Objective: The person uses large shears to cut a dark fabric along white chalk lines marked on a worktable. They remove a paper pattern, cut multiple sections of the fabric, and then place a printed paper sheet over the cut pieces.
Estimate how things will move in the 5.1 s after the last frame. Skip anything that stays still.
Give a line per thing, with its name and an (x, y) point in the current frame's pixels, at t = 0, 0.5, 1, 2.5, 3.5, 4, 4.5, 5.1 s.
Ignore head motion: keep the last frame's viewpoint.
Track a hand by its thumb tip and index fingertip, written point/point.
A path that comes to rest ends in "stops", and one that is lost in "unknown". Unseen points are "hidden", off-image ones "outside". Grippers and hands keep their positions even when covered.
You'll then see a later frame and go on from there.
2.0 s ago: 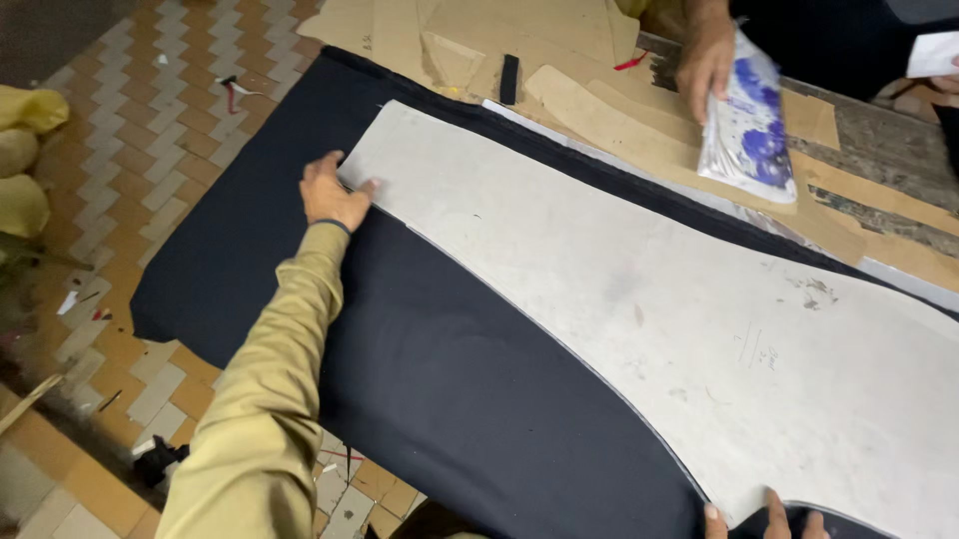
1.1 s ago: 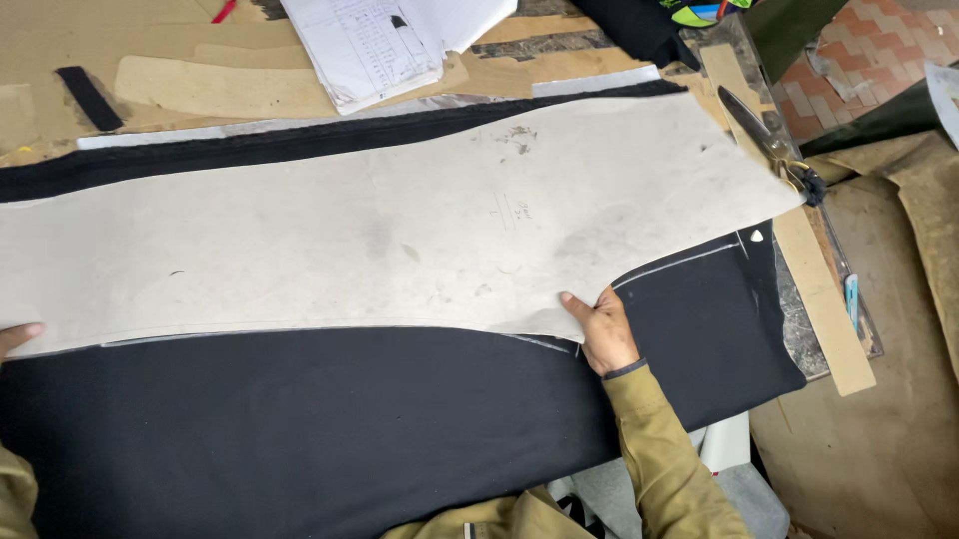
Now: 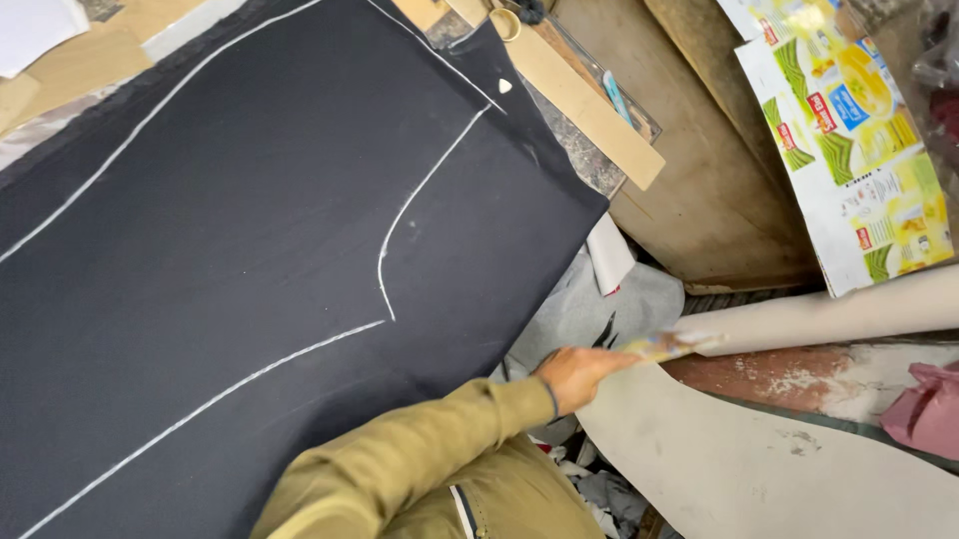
white paper trouser pattern: (734, 442) (717, 364) (627, 174) (627, 174) (627, 174) hidden hidden hidden
large brass-handled shears: (502, 18) (502, 18) (502, 18) (456, 1) (580, 32) (558, 54) (539, 55) (548, 59)
dark fabric with chalk lines: (225, 269) (225, 269) (225, 269) (225, 269) (330, 304) (353, 288) stops
left hand: (606, 372)/(645, 352) (578, 419)/(615, 379) (327, 466)/(291, 439) (515, 113)/(514, 107) (536, 158)/(512, 145) (535, 145)/(515, 121) (541, 138)/(522, 112) (549, 130)/(531, 111)
right hand: (725, 497)/(731, 503) (643, 359)/(633, 364) (560, 265)/(555, 253) (486, 29)/(493, 15) (627, 30)/(626, 23) (600, 38)/(600, 28) (584, 42)/(583, 23) (592, 44)/(592, 28)

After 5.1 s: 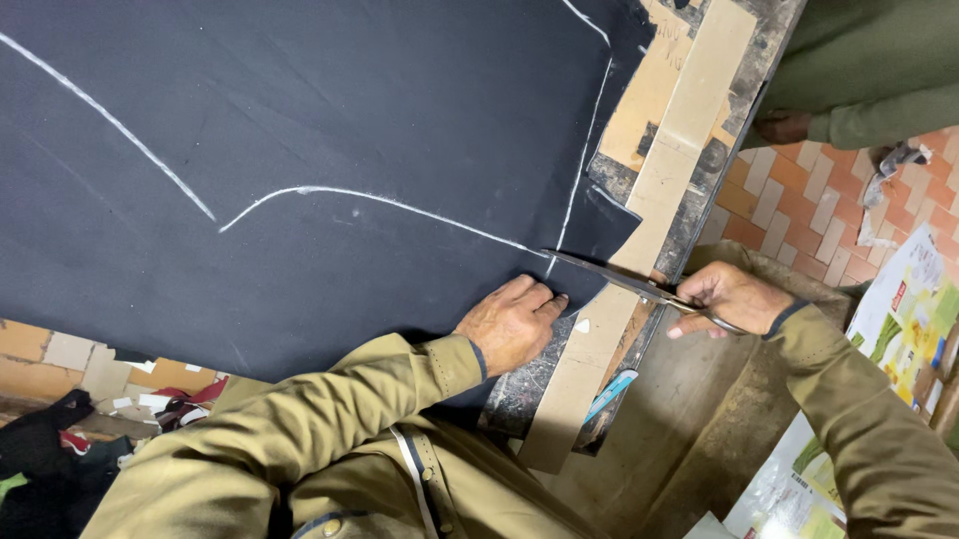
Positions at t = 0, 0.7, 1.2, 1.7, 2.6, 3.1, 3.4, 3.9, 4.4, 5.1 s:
large brass-handled shears: (644, 289) (631, 281) (627, 276) (608, 261) (571, 236) (560, 229) (544, 220) (526, 208) (510, 193) (467, 171)
dark fabric with chalk lines: (270, 165) (270, 165) (270, 165) (270, 165) (270, 165) (270, 165) (270, 165) (270, 165) (248, 153) (255, 146)
left hand: (547, 325)/(562, 296) (557, 339)/(575, 308) (560, 335)/(578, 306) (562, 332)/(579, 305) (572, 327)/(591, 307) (575, 328)/(596, 305) (581, 329)/(600, 304) (591, 329)/(603, 305) (587, 330)/(593, 316) (589, 330)/(592, 318)
right hand: (670, 336)/(688, 329) (654, 328)/(665, 317) (650, 322)/(660, 318) (627, 299)/(635, 294) (598, 277)/(617, 269) (588, 268)/(608, 263) (567, 260)/(588, 253) (551, 246)/(573, 238) (539, 231)/(561, 219) (505, 203)/(529, 182)

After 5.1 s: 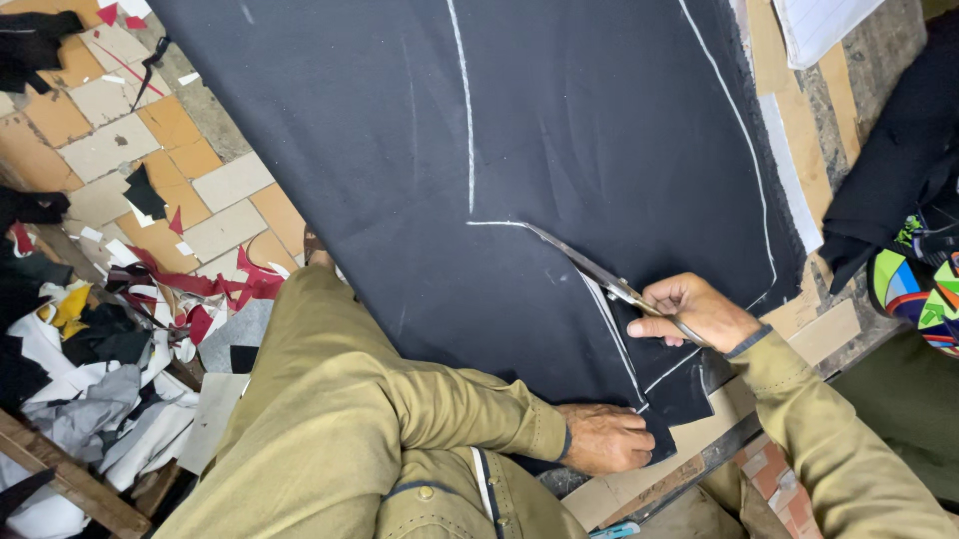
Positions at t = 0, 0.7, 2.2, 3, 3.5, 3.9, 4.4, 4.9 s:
large brass-handled shears: (619, 289) (618, 258) (607, 237) (611, 240) (593, 308) (544, 339) (514, 370) (508, 372)
dark fabric with chalk lines: (494, 165) (494, 162) (498, 160) (502, 168) (484, 131) (468, 9) outside (526, 29)
left hand: (618, 466)/(627, 458) (620, 469)/(622, 460) (619, 469)/(625, 462) (619, 467)/(624, 461) (528, 367)/(543, 359) (490, 212)/(526, 230) (480, 203)/(497, 219) (471, 200)/(473, 221)
right hand: (633, 331)/(660, 330) (638, 300)/(678, 285) (638, 272)/(687, 246) (637, 273)/(683, 249) (584, 345)/(629, 347) (513, 369)/(545, 387) (477, 384)/(502, 418) (472, 390)/(497, 422)

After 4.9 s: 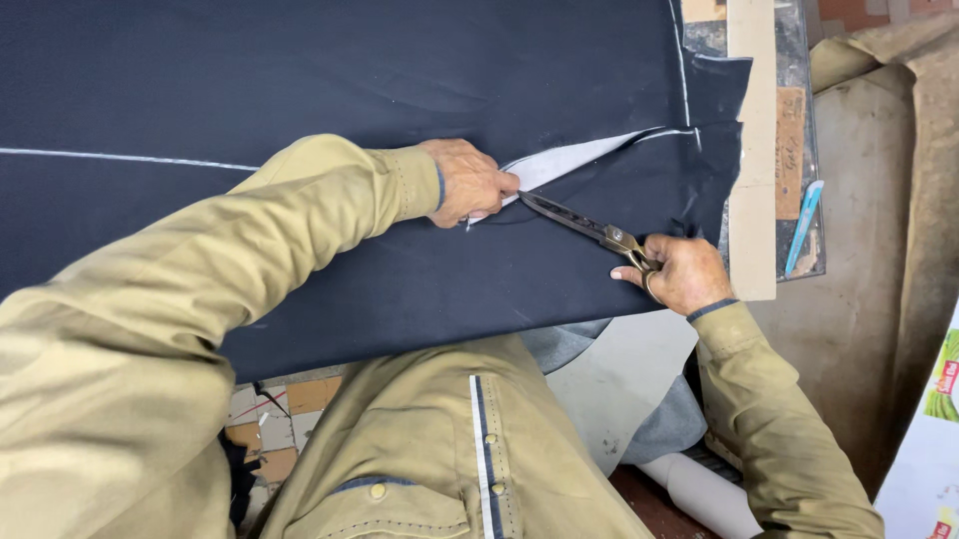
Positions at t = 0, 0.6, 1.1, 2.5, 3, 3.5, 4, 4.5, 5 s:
large brass-handled shears: (614, 240) (568, 233) (540, 255) (530, 247) (486, 220) (487, 220) (447, 203) (444, 200) (390, 188)
dark fabric with chalk lines: (330, 105) (326, 95) (337, 99) (308, 187) stops
left hand: (455, 213)/(473, 218) (456, 196)/(479, 209) (461, 198)/(478, 210) (450, 150)/(472, 106) (297, 239)/(180, 178) (291, 240)/(170, 179) (281, 246)/(159, 184) (273, 248)/(151, 187) (265, 253)/(130, 194)
right hand: (614, 277)/(652, 267) (584, 285)/(624, 252) (554, 297)/(583, 284) (550, 285)/(573, 278) (508, 256)/(526, 254) (512, 258)/(538, 254) (469, 235)/(482, 234) (466, 237)/(490, 231) (411, 219)/(431, 217)

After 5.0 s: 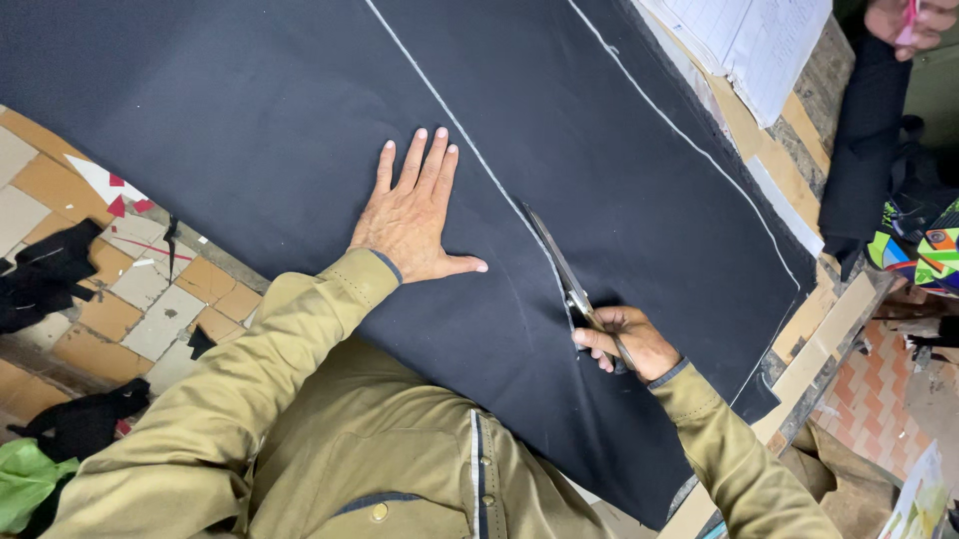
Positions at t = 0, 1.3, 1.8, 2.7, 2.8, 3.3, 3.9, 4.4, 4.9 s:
large brass-handled shears: (577, 299) (567, 264) (552, 244) (543, 232) (544, 232) (527, 197) (511, 166) (498, 156) (465, 115)
left hand: (484, 269)/(448, 147) (481, 272)/(442, 147) (372, 113)/outside (372, 110)/outside (371, 108)/outside (366, 104)/outside (361, 98)/outside (350, 88)/outside (338, 72)/outside
right hand: (577, 334)/(580, 339) (565, 308)/(584, 312) (553, 281)/(566, 288) (543, 268)/(560, 276) (543, 269)/(559, 277) (528, 229)/(539, 240) (515, 198)/(526, 215) (498, 194)/(518, 203) (462, 149)/(482, 165)

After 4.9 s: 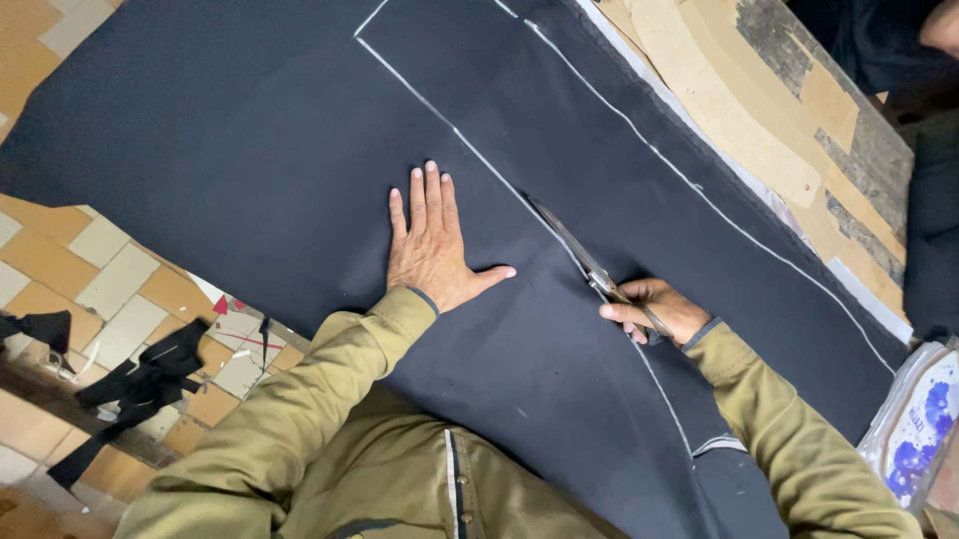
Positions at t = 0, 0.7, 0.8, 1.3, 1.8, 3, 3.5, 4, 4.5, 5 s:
large brass-handled shears: (599, 280) (592, 273) (585, 260) (575, 247) (555, 218) (531, 187) (524, 179) (505, 161) (483, 140) (479, 134)
left hand: (512, 270)/(441, 175) (491, 254)/(429, 157) (482, 257)/(430, 157) (476, 250)/(426, 155) (473, 249)/(423, 155) (466, 244)/(417, 149) (465, 243)/(416, 149) stops
right hand: (602, 311)/(615, 318) (595, 307)/(614, 311) (587, 291)/(603, 298) (579, 283)/(594, 286) (558, 247)/(575, 258) (536, 216)/(549, 228) (527, 209)/(541, 221) (508, 191)/(527, 200) (488, 161)/(507, 180) (483, 165)/(499, 173)

